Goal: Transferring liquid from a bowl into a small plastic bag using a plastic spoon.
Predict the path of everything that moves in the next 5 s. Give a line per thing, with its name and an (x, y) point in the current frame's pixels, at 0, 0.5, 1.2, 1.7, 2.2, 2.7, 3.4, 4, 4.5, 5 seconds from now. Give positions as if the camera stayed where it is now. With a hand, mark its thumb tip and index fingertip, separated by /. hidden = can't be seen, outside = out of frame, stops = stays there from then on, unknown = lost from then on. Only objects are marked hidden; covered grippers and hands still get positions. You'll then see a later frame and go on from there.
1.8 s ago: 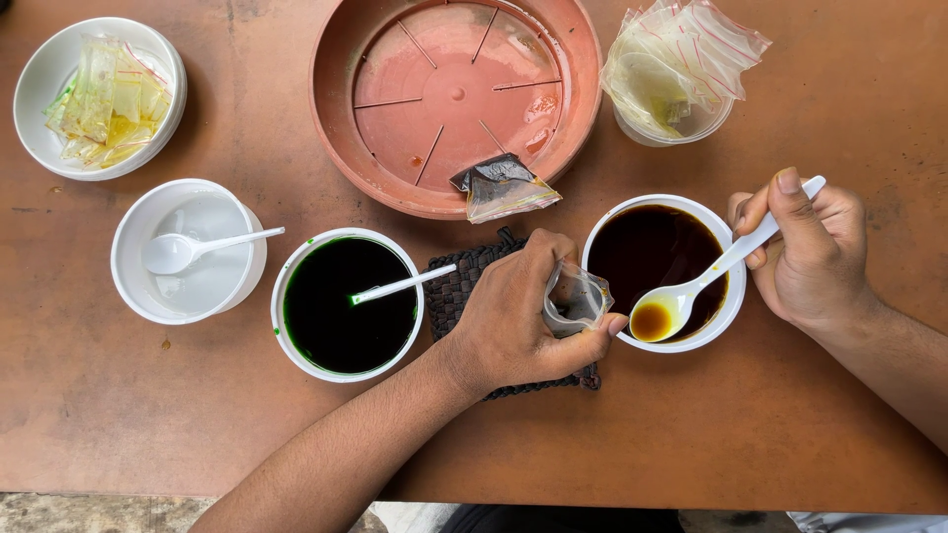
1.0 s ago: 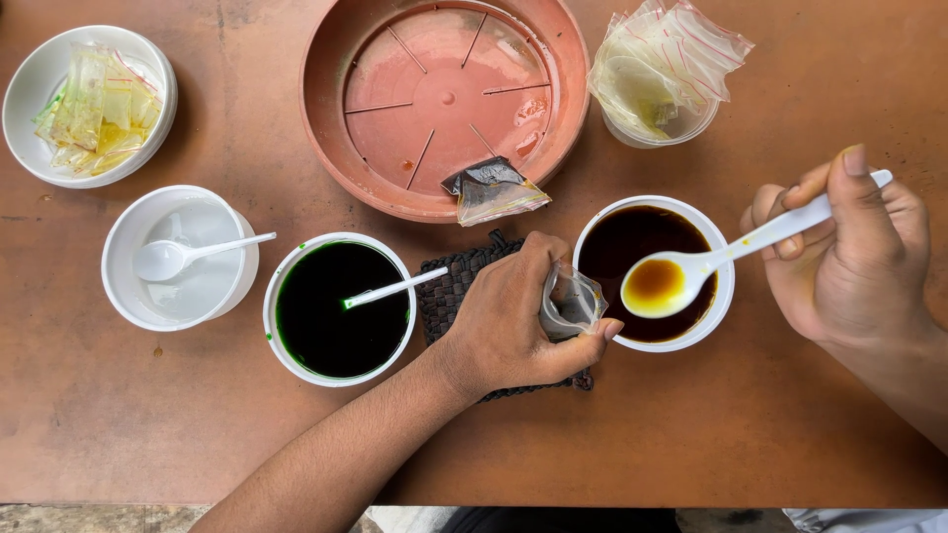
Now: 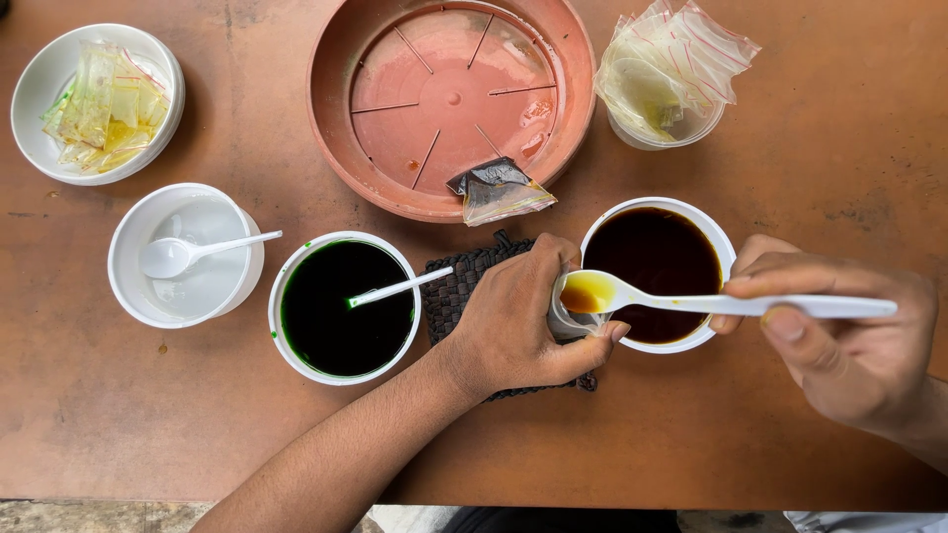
large white plastic spoon: (696, 303) (713, 309) (704, 234) (699, 239) (706, 248) (707, 258) (728, 236) (721, 254) (699, 320) (730, 217)
right hand: (776, 319)/(729, 289) (804, 315)/(756, 307) (762, 203)/(740, 203) (753, 212)/(731, 209) (754, 219)/(736, 216) (754, 227)/(725, 228) (799, 192)/(767, 200) (806, 239)/(764, 227) (763, 345)/(726, 315) (797, 199)/(797, 191)

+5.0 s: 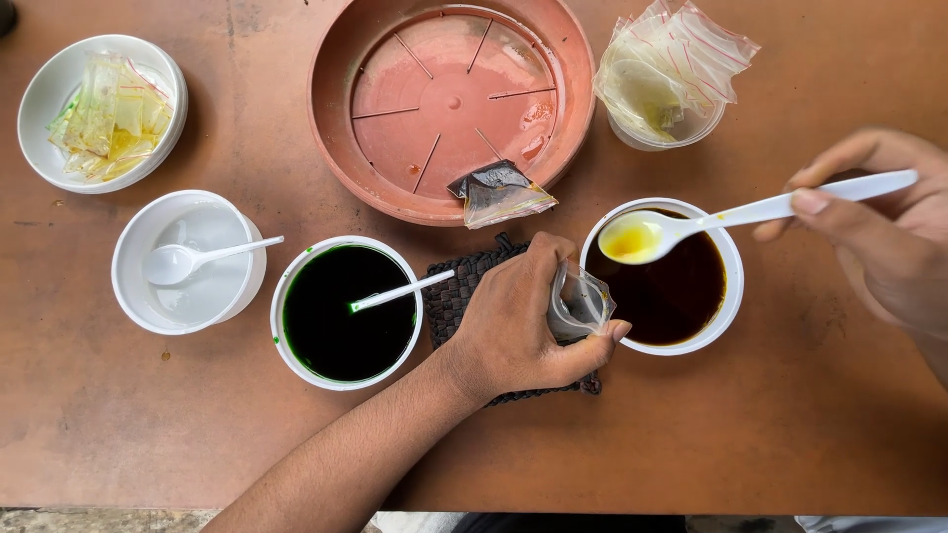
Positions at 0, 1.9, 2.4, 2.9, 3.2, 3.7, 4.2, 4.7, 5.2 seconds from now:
large white plastic spoon: (733, 216) (702, 265) (702, 265) (702, 265) (702, 265) (707, 258) (696, 244) (705, 239) (715, 237)

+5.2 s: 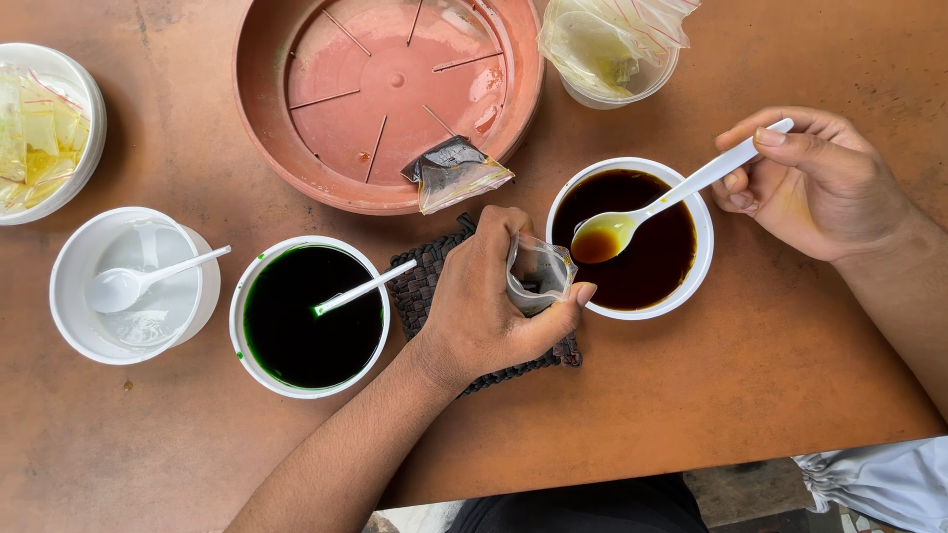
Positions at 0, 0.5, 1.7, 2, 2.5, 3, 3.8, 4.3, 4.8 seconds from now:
large white plastic spoon: (677, 192) (699, 184) (691, 226) (667, 241) (658, 276) (699, 208) (655, 207) stops
right hand: (759, 142)/(725, 143) (791, 126)/(755, 132) (820, 190)/(777, 176) (794, 220)/(750, 199) (786, 287)/(748, 262) (849, 178)/(802, 163) (800, 110)/(781, 86) (820, 164)/(756, 147) (774, 199)/(748, 184)

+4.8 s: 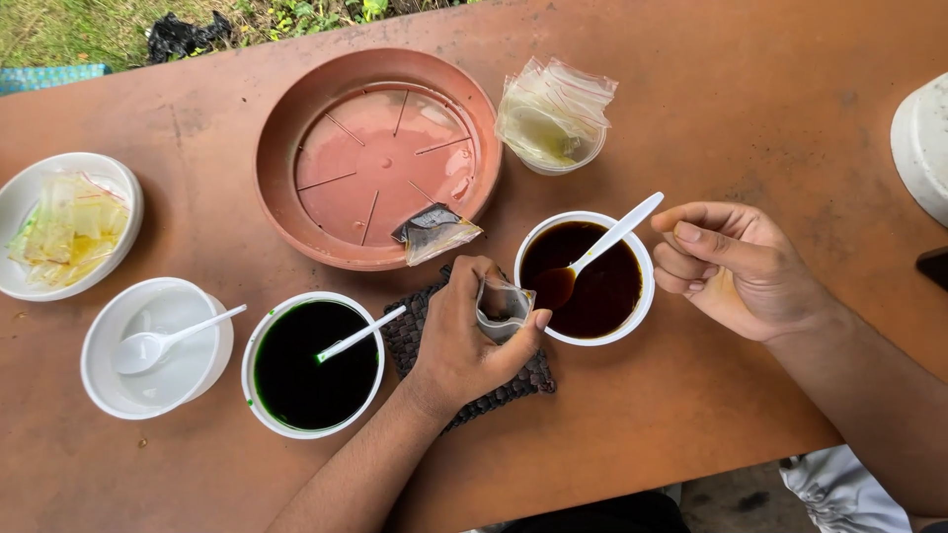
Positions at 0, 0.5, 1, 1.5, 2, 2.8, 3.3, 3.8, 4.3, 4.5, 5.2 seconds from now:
right hand: (683, 235)/(660, 225) (676, 239)/(658, 231) (669, 253)/(669, 247) (672, 253)/(663, 243) (675, 256)/(665, 243) (672, 258)/(674, 257) (682, 272)/(655, 259) (670, 339)/(606, 335) (668, 337)/(606, 338) (670, 337)/(607, 337) (730, 163)/(736, 174)

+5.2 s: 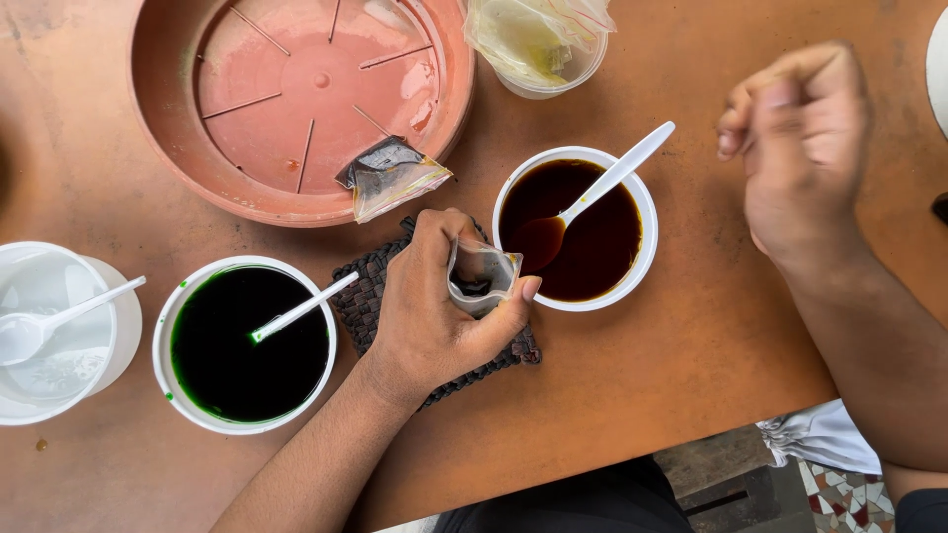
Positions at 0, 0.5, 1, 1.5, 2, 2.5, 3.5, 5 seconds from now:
large white plastic spoon: (594, 192) (604, 202) (606, 203) (610, 203) (614, 204) (625, 200) (631, 199) (652, 201)
right hand: (770, 80)/(772, 95) (643, 156)/(646, 157) (656, 140)/(653, 184) (671, 131)/(662, 170) (674, 137)/(647, 154) (687, 128)/(664, 148) (694, 125)/(669, 146) (737, 120)/(707, 125)

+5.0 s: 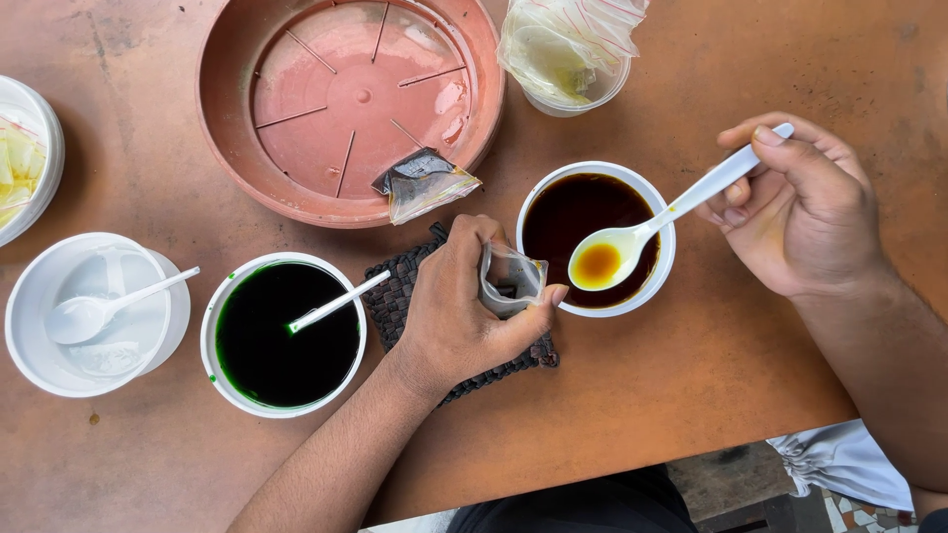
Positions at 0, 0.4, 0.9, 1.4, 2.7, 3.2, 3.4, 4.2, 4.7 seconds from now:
large white plastic spoon: (673, 212) (663, 230) (641, 249) (631, 280) (644, 194) (651, 222) (652, 225) (654, 222) (630, 272)
left hand: (558, 292)/(499, 260) (555, 302)/(510, 273) (555, 306)/(517, 275) (561, 297)/(509, 269) (556, 291)/(499, 269) (556, 290)/(500, 268) (555, 290)/(502, 266) (551, 296)/(497, 275) (560, 293)/(505, 262)
right hand: (755, 139)/(727, 143) (763, 169)/(734, 170) (746, 216)/(709, 202) (723, 282)/(696, 275) (727, 145)/(691, 154) (721, 147)/(680, 170) (721, 146)/(683, 172) (754, 165)/(721, 169) (736, 274)/(709, 260)

